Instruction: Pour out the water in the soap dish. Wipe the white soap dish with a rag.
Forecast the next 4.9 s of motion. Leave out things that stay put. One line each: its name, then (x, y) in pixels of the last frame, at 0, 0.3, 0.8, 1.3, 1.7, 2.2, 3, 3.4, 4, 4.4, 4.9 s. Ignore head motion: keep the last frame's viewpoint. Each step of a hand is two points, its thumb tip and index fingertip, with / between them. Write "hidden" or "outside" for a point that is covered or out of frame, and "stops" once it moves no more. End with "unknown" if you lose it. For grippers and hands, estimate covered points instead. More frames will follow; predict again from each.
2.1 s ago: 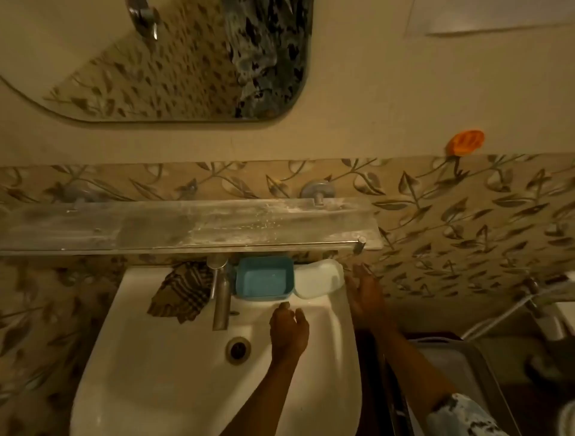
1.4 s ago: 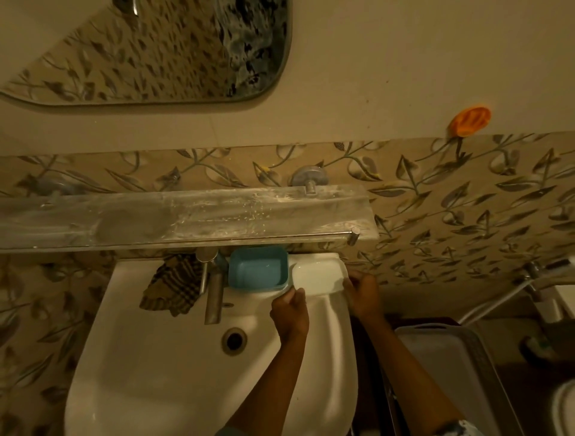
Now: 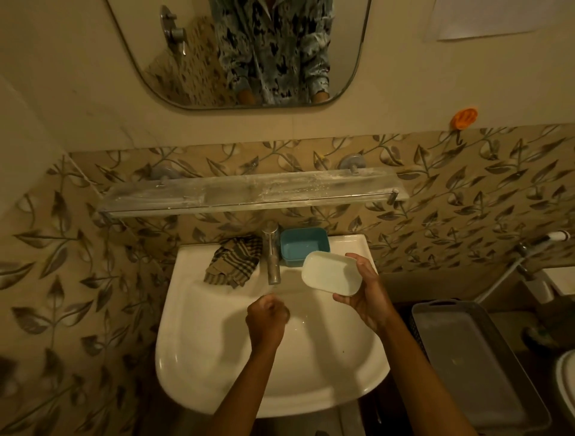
white soap dish: (332, 272) (333, 263) (330, 251) (327, 244) (325, 240) (319, 235) (303, 219) (301, 270) (318, 297) (319, 280) (320, 293)
left hand: (280, 303)/(284, 299) (245, 325)/(243, 317) (231, 331)/(232, 322) (231, 331)/(233, 322) (231, 333)/(234, 323) (234, 333)/(238, 324) (235, 331)/(242, 322) (237, 329)/(243, 322) (237, 310)/(242, 302) (246, 270)/(243, 254) (250, 270)/(243, 252)
right hand: (355, 261)/(345, 256) (352, 250)/(344, 244) (350, 239)/(340, 232) (345, 231)/(335, 220) (343, 226)/(331, 218) (334, 227)/(321, 215) (315, 225)/(302, 211) (306, 282)/(295, 268) (309, 298)/(305, 284) (325, 283)/(320, 272) (343, 291)/(331, 287)

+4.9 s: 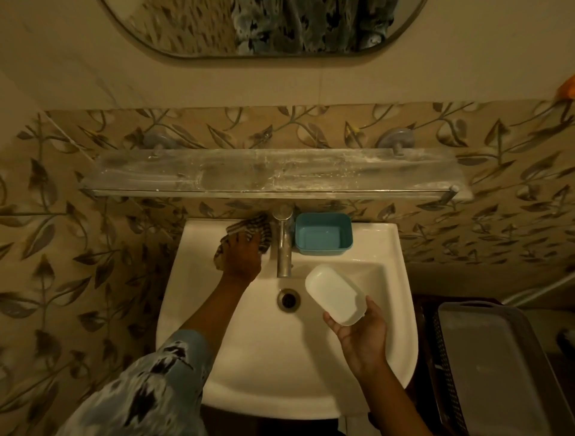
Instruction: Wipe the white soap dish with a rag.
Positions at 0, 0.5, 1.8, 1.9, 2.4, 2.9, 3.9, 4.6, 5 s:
white soap dish: (335, 295) (326, 303) (319, 324) (319, 322) (308, 305) (318, 307) (323, 298) (333, 286) (327, 302)
striped rag: (246, 236) (245, 267) (306, 287) (305, 284) (317, 333) (300, 304) (323, 315) (324, 334) (315, 313)
left hand: (259, 254)/(254, 232) (231, 269)/(235, 256) (302, 324)/(304, 296) (309, 320)/(294, 295) (316, 338)/(316, 352) (286, 263)/(310, 275) (305, 350)/(322, 330) (332, 302)/(342, 311) (315, 281)/(325, 284)
right hand: (362, 297)/(348, 288) (354, 307)/(332, 291) (324, 301)/(299, 294) (326, 299)/(306, 287) (325, 297)/(312, 275) (315, 300)/(310, 271) (334, 288)/(324, 264) (342, 291)/(342, 253) (327, 302)/(326, 268)

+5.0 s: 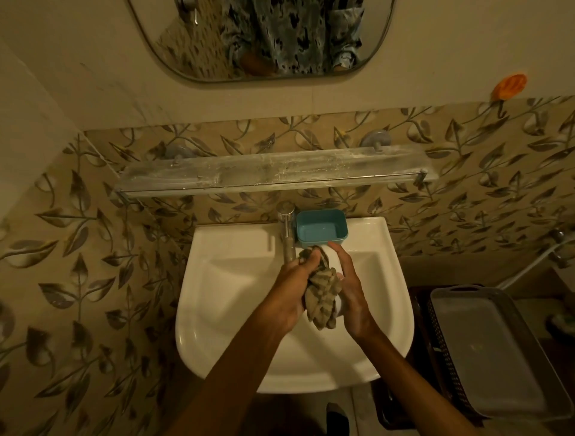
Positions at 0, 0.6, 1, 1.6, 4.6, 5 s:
striped rag: (321, 290) (326, 292) (303, 278) (306, 292) (334, 295) (319, 283)
left hand: (320, 252)/(329, 257) (331, 310)/(331, 294) (303, 315)/(320, 299) (307, 309)/(322, 295) (347, 302)/(340, 288) (309, 303)/(332, 281)
right hand: (332, 269)/(328, 245) (340, 256)/(333, 234) (384, 248)/(334, 249) (348, 254)/(312, 258) (348, 240)/(329, 248) (358, 240)/(338, 249)

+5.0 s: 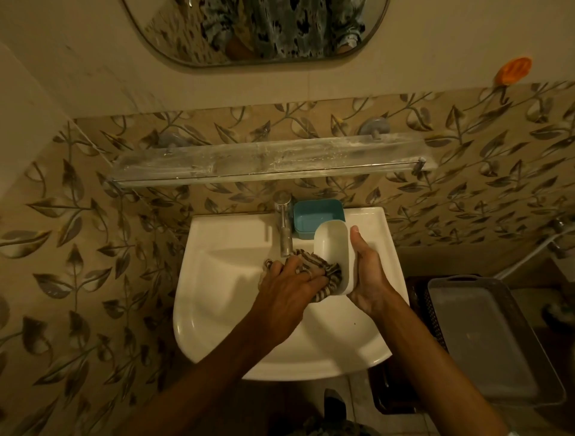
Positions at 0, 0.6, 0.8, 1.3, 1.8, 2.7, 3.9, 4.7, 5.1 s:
white soap dish: (335, 254) (333, 245) (344, 249) (337, 259) (332, 258) (335, 268) (344, 267) (354, 267) (353, 285)
striped rag: (314, 273) (320, 292) (318, 272) (329, 297) (317, 284) (317, 245) (346, 274) (343, 285) (343, 297)
left hand: (305, 294)/(328, 272) (329, 257)/(335, 256) (323, 238)/(332, 240) (334, 274)/(334, 259) (303, 298)/(329, 282) (320, 257)/(331, 235) (333, 296)/(348, 269) (333, 249)/(331, 241) (332, 276)/(344, 257)
right hand: (354, 231)/(334, 240) (344, 234)/(333, 218) (334, 248)/(318, 236) (345, 248)/(329, 239) (348, 234)/(330, 232) (351, 234)/(322, 232) (361, 244)/(334, 249) (353, 247)/(321, 258) (353, 256)/(325, 259)

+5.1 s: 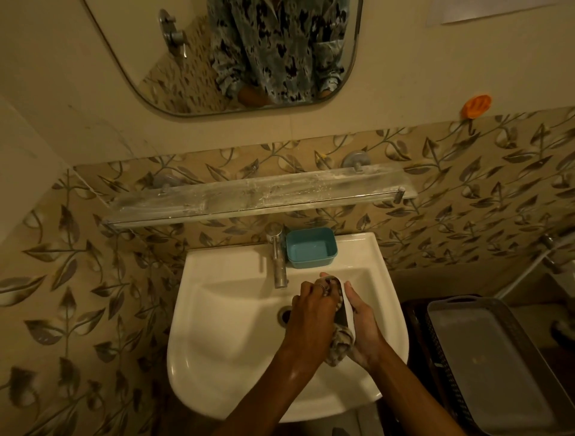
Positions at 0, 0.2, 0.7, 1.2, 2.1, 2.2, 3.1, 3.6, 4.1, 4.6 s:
white soap dish: (347, 315) (344, 310) (340, 309) (341, 316) (338, 311) (333, 299) (324, 327) (328, 310) (321, 317) (323, 309)
striped rag: (336, 328) (337, 328) (336, 318) (336, 320) (327, 306) (324, 334) (307, 299) (315, 297) (306, 316) (302, 289)
left hand: (324, 307)/(335, 287) (336, 318)/(330, 290) (335, 309)/(340, 296) (337, 336)/(331, 309) (330, 307)/(324, 291) (332, 320)/(334, 314) (314, 304)/(305, 274) (318, 294)/(306, 266) (299, 272)/(292, 251) (308, 287)/(289, 260)
right hand: (344, 285)/(318, 289) (344, 278)/(320, 280) (342, 280)/(323, 279) (345, 287)/(325, 282) (340, 278)/(320, 272) (342, 272)/(323, 270) (318, 283)/(306, 279) (327, 275)/(318, 273) (316, 285)/(308, 277) (318, 274)/(307, 270)

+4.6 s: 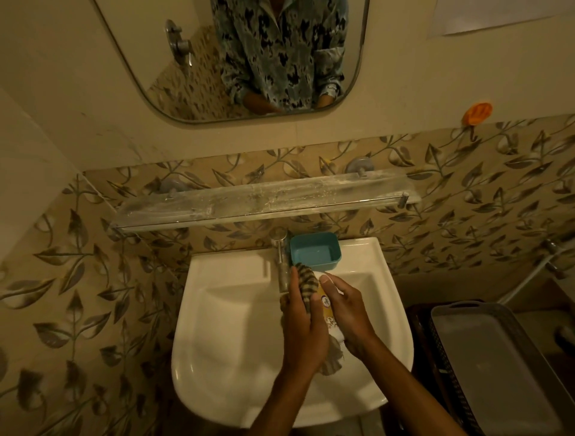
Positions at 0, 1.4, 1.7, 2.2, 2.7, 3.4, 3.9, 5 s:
white soap dish: (328, 312) (330, 330) (335, 321) (322, 318) (329, 306) (327, 307) (311, 307) (321, 342)
striped rag: (308, 292) (307, 348) (308, 350) (304, 344) (313, 332) (311, 331) (292, 325) (280, 362)
left hand: (314, 290)/(295, 263) (299, 308)/(307, 292) (308, 302)/(315, 294) (298, 306)/(295, 286) (315, 313)/(306, 288) (314, 318)/(303, 290) (286, 277)/(285, 260) (299, 300)/(314, 294)
right hand: (324, 277)/(312, 273) (320, 309)/(326, 303) (336, 264)/(336, 275) (318, 278)/(309, 277) (333, 265)/(330, 272) (336, 265)/(331, 275) (310, 285)/(315, 279) (307, 318)/(307, 312)

